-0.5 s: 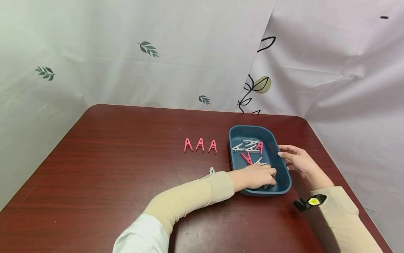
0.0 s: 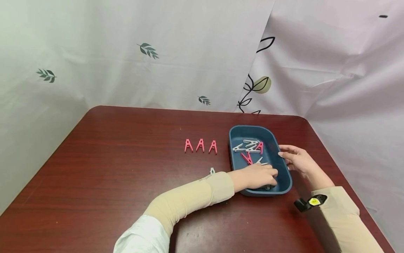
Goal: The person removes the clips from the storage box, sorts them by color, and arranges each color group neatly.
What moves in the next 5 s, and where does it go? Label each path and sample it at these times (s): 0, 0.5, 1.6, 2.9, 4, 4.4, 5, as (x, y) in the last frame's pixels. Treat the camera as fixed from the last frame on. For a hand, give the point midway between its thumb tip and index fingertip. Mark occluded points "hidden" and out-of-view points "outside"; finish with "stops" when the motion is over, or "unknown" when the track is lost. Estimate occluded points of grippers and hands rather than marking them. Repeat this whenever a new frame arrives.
white clothes clip: (268, 187) (271, 186) (265, 173) (232, 163) (200, 174) stops
left hand: (272, 190) (276, 191) (270, 170) (234, 159) (200, 171) (198, 172) (198, 168)

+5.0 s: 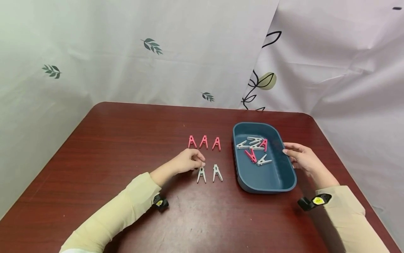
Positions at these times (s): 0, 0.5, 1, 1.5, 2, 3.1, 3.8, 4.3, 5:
white clothes clip: (263, 161) (263, 161) (263, 161) (263, 161) (266, 160) (268, 162) (270, 159) (265, 161) (255, 157)
left hand: (201, 165) (224, 155) (244, 155) (259, 160) (266, 162) (266, 159) (268, 160) (264, 161) (255, 154)

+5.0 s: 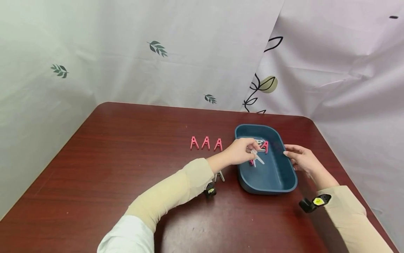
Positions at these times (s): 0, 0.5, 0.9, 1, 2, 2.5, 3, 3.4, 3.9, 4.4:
white clothes clip: (256, 157) (242, 156) (227, 155) (224, 155) (196, 165) (193, 171) stops
left hand: (256, 155) (243, 150) (228, 149) (225, 149) (195, 160) (191, 167) (189, 167) (192, 162) (212, 153) (230, 150)

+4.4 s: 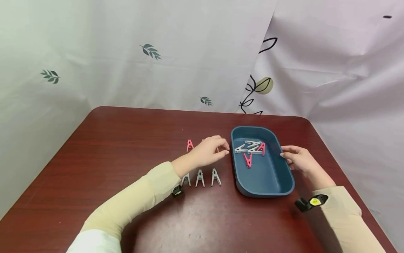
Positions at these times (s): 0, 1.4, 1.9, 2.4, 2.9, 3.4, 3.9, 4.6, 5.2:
pink clothes clip: (248, 160) hidden hidden (251, 165) (259, 162) (262, 161) (258, 165) (250, 165) (229, 155)
left hand: (226, 153) (256, 166) (252, 166) (252, 167) (260, 166) (265, 162) (261, 160) (252, 161) (232, 150)

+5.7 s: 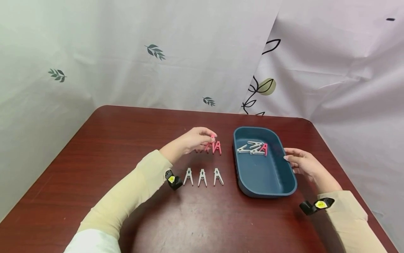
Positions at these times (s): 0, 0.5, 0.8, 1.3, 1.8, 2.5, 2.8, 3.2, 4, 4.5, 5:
pink clothes clip: (211, 143) (192, 142) (184, 142) (180, 145) stops
left hand: (213, 139) (191, 137) (182, 137) (178, 140) (178, 142) (176, 137) (179, 131) (188, 126) (220, 125) (239, 128) (260, 136)

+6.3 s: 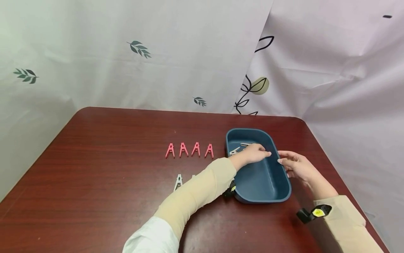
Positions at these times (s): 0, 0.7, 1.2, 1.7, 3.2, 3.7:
pink clothes clip: hidden (261, 150) (264, 153) (266, 154) (251, 133) (233, 121)
left hand: (267, 153) (267, 161) (264, 166) (262, 162) (251, 136) (236, 124)

